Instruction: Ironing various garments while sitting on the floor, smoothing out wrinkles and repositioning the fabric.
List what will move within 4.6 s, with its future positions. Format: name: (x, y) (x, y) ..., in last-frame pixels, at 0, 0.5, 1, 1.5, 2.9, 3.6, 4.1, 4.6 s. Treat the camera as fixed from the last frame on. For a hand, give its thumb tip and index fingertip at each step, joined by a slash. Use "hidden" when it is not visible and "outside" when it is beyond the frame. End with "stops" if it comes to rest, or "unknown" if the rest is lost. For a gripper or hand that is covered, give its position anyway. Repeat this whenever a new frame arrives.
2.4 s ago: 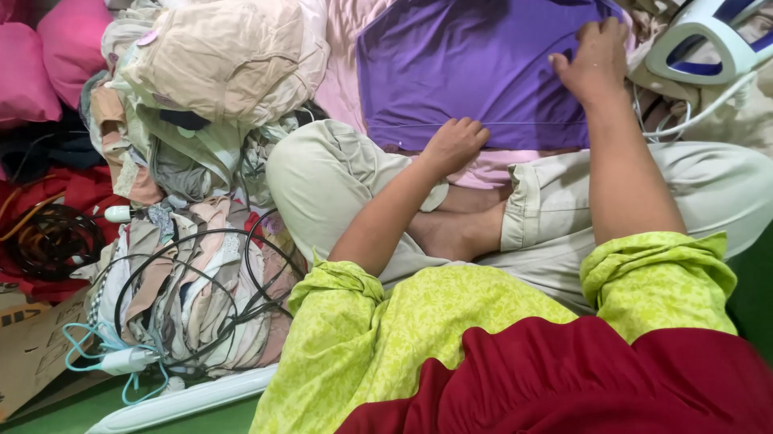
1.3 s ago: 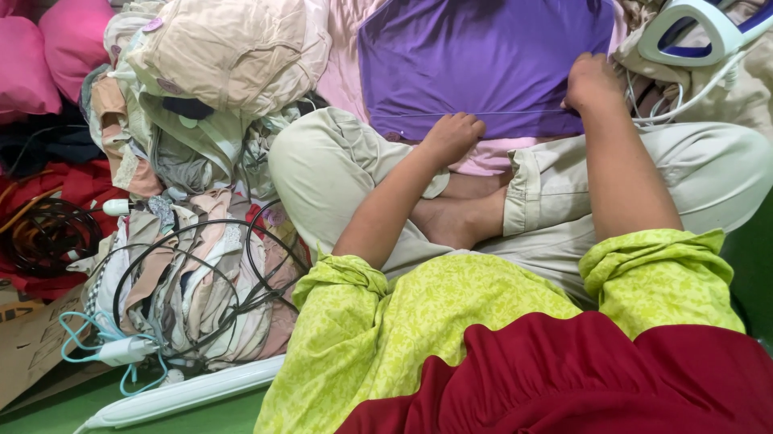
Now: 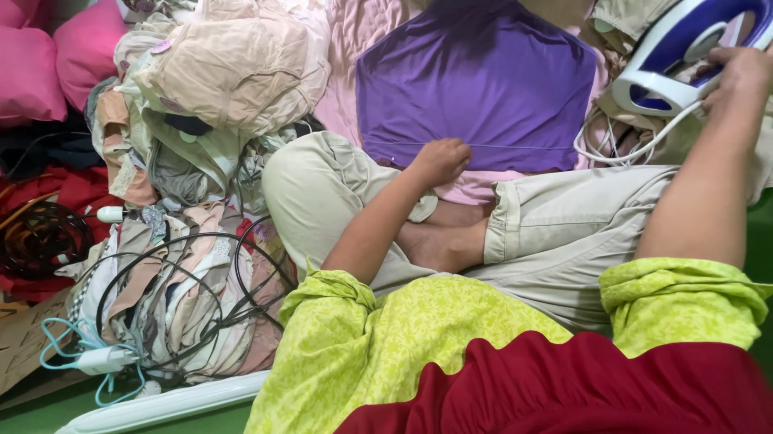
blue and white clothes iron: (688, 60) (516, 73) (493, 96) (536, 56) (537, 74) (498, 102) (517, 89) (447, 110)
left hand: (466, 158)/(464, 154) (445, 131)/(409, 96) (446, 133)/(409, 99) (447, 134)/(409, 98) (443, 136)/(408, 99) (443, 137)/(408, 99) (444, 137)/(407, 100) (407, 130)/(373, 100)
right hand: (719, 53)/(733, 44) (554, 63)/(537, 41) (497, 87)/(500, 64) (547, 41)/(557, 13) (549, 67)/(556, 43) (511, 107)/(507, 81) (531, 84)/(536, 56) (458, 112)/(454, 91)

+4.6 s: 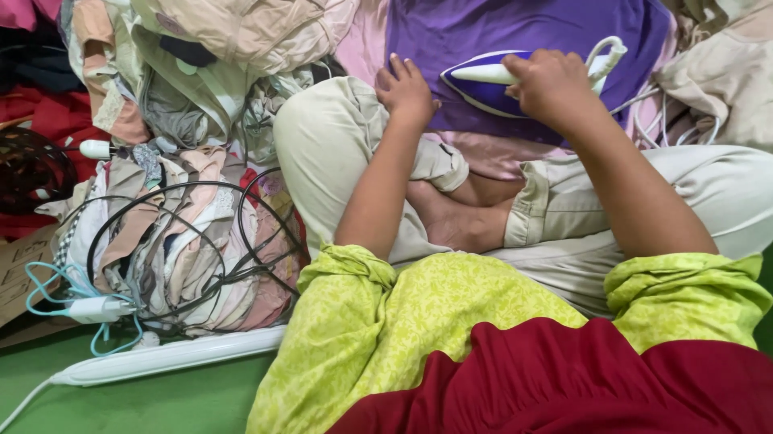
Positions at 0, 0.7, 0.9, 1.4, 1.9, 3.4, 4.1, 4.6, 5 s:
blue and white clothes iron: (507, 84) (574, 46) (559, 54) (497, 93) (508, 90) (502, 81) (494, 75) (567, 59) (482, 73)
left hand: (438, 100)/(405, 60) (440, 105)/(406, 58) (435, 102)/(403, 53) (398, 106)/(395, 93) (396, 111)/(394, 101) (403, 99)/(389, 64) (427, 96)/(397, 53) stops
right hand: (512, 87)/(510, 61) (589, 32)/(598, 8) (566, 47)/(579, 20) (496, 95)/(496, 67) (507, 88)/(510, 58) (497, 74)/(502, 41) (489, 71)/(493, 41) (576, 51)/(585, 20) (481, 74)/(478, 44)

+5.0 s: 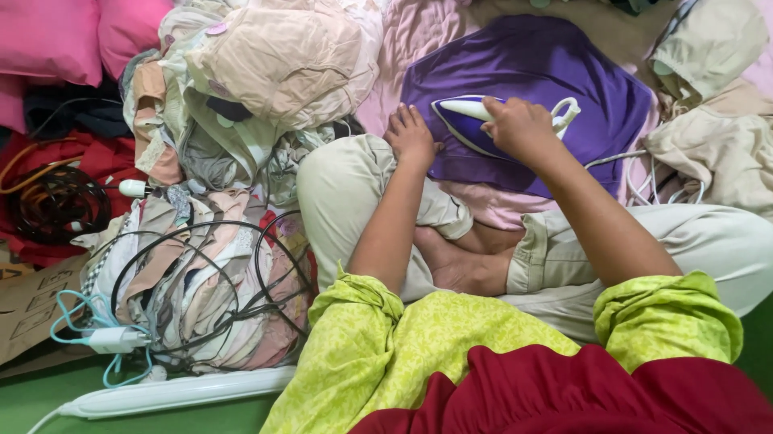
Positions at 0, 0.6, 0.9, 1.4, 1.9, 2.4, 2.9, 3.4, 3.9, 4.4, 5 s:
blue and white clothes iron: (490, 125) (541, 110) (495, 117) (538, 92) (512, 79) (504, 104) (541, 94) (605, 107) (517, 148) (584, 112) (585, 109)
left hand: (439, 148)/(409, 109) (445, 133)/(412, 100) (449, 144)/(412, 101) (449, 145)/(413, 101) (450, 147)/(413, 101) (451, 146)/(414, 100) (452, 144)/(415, 98) stops
right hand: (489, 126)/(486, 101) (543, 100)/(548, 78) (492, 112)/(496, 86) (537, 79)/(547, 54) (513, 66)/(525, 53) (505, 92)/(511, 69) (544, 83)/(553, 57) (617, 90)/(636, 75) (520, 149)/(520, 124) (596, 103)/(610, 80) (596, 98)/(614, 74)

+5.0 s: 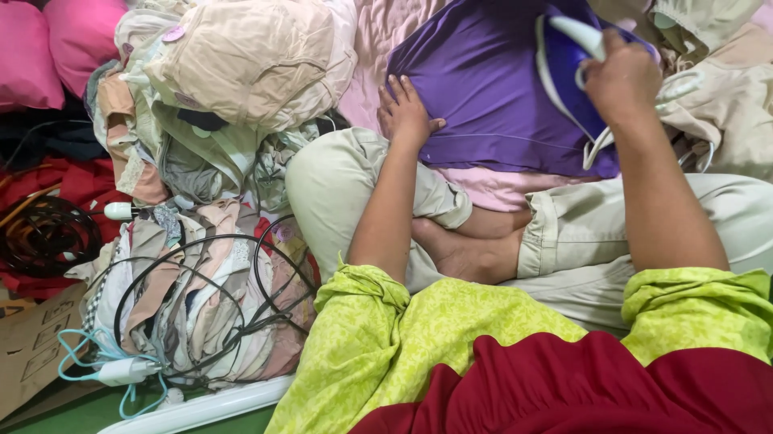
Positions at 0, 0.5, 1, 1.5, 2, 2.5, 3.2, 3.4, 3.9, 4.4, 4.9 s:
blue and white clothes iron: (580, 75) (514, 116) (576, 73) (514, 118) (539, 89) (501, 58) (602, 71) (563, 107) (583, 86) (522, 123) (570, 96)
left hand: (442, 122)/(401, 78) (441, 122)/(400, 80) (442, 123)/(400, 80) (442, 123)/(400, 79) (442, 123)/(400, 81) (443, 126)/(401, 83) (442, 122)/(403, 83) (442, 119)/(405, 85) (449, 143)/(415, 101) (451, 142)/(415, 100) (437, 123)/(401, 95)
right hand: (591, 62)/(609, 34) (516, 106)/(521, 80) (585, 59)/(605, 33) (515, 108)/(521, 83) (547, 79)/(557, 54) (507, 42)/(518, 25) (613, 60)/(634, 23) (568, 97)/(576, 75) (588, 75)/(603, 51) (523, 122)/(518, 97) (576, 89)/(580, 61)

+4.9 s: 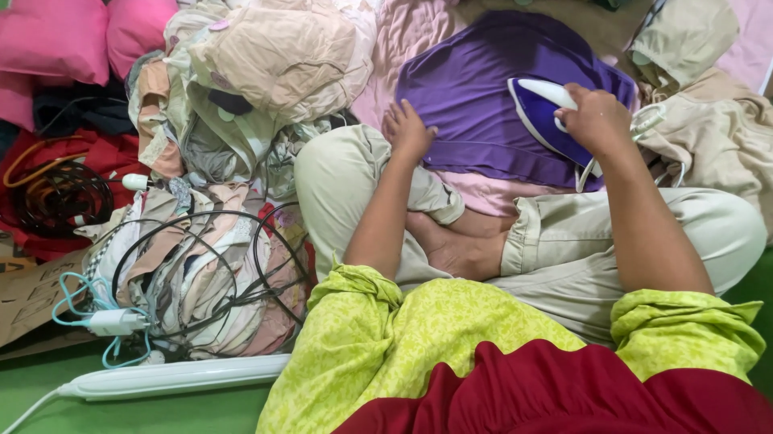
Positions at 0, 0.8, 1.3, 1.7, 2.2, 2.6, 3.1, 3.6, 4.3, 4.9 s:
blue and white clothes iron: (556, 121) (514, 136) (511, 157) (477, 158) (524, 159) (483, 164) (540, 143) (564, 124) (582, 109) (569, 116)
left hand: (433, 132)/(401, 102) (404, 127)/(390, 110) (398, 129)/(389, 109) (399, 127)/(392, 110) (396, 127)/(390, 111) (409, 131)/(394, 111) (440, 150)/(428, 108) (440, 154)/(428, 108) (475, 164)/(478, 144) (469, 160)/(471, 155)
right hand: (561, 114)/(567, 90) (515, 137)/(517, 113) (518, 160)/(509, 139) (474, 167)/(463, 143) (535, 162)/(521, 146) (487, 167)/(474, 149) (553, 131)/(547, 116) (581, 115)/(579, 93) (591, 102)/(614, 84) (577, 113)/(586, 83)

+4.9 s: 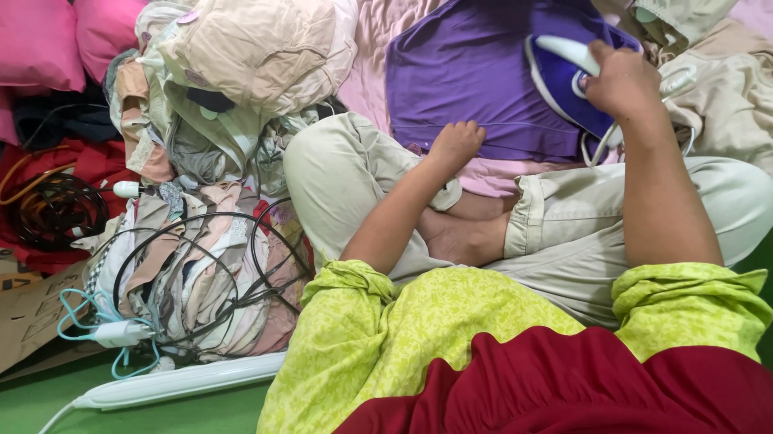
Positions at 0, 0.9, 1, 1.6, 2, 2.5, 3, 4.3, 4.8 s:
blue and white clothes iron: (577, 84) (516, 102) (526, 94) (596, 67) (499, 94) (558, 53) (612, 68) (591, 76) (577, 89)
left hand: (472, 140)/(475, 135) (464, 139)/(421, 86) (466, 142)/(422, 86) (464, 141)/(420, 84) (465, 142)/(418, 85) (463, 141)/(419, 85) (465, 139)/(419, 83) (459, 141)/(419, 84) (499, 163)/(510, 140)
right hand: (586, 80)/(595, 47) (532, 100)/(523, 69) (536, 88)/(536, 56) (608, 63)/(625, 26) (507, 92)/(505, 60) (573, 43)/(586, 11) (629, 66)/(642, 29) (605, 74)/(614, 37) (599, 93)/(588, 55)

